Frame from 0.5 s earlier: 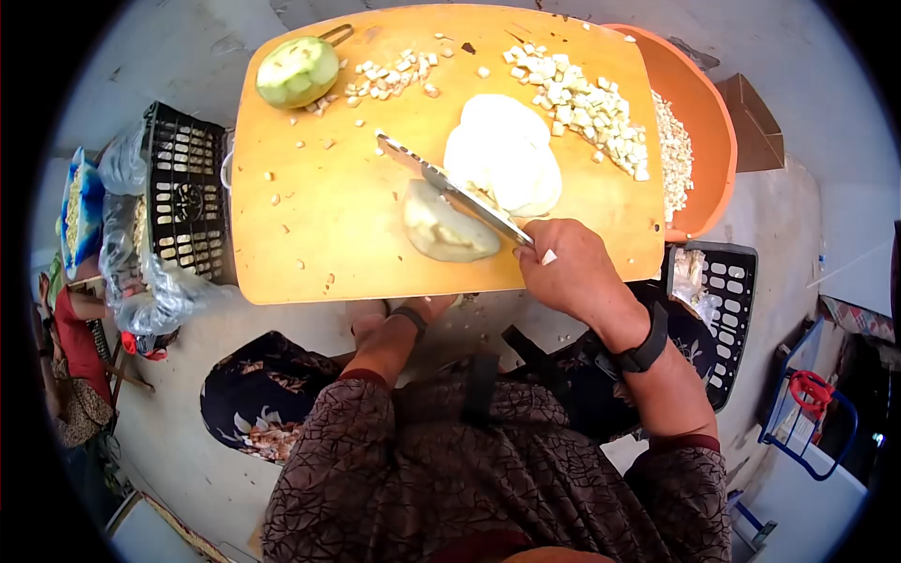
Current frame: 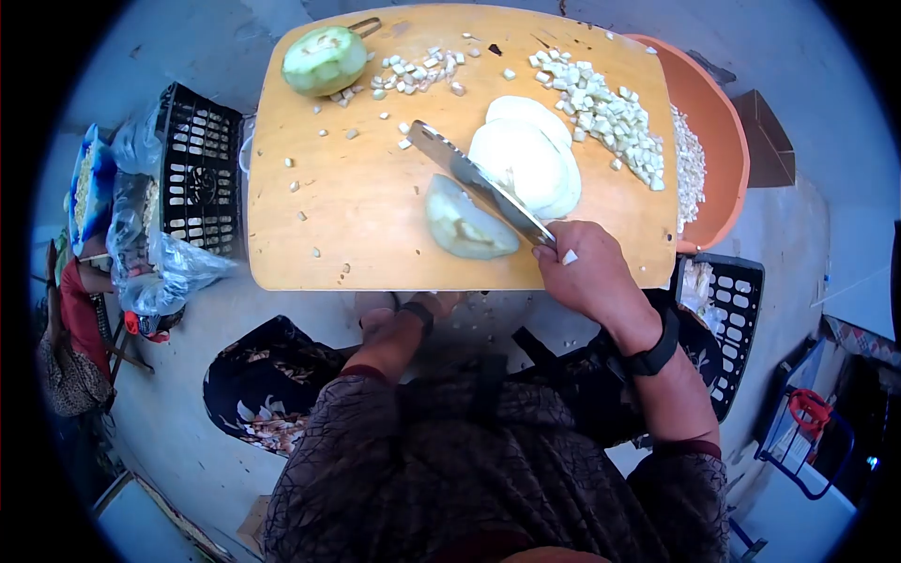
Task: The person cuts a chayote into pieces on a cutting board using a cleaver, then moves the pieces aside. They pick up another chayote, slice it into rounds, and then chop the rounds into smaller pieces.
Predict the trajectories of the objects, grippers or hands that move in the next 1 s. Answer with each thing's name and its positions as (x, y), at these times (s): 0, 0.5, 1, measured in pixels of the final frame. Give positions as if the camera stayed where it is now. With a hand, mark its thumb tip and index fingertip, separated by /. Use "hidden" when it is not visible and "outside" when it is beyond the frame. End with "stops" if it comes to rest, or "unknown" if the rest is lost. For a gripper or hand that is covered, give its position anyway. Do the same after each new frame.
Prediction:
pale round chayote slice: hidden (482, 346) (690, 349)
left hand: (456, 298)/(457, 282) (467, 346)/(489, 339) (711, 344)/(720, 307)
right hand: (543, 250)/(550, 251) (553, 260)/(544, 250) (532, 236)/(520, 205)

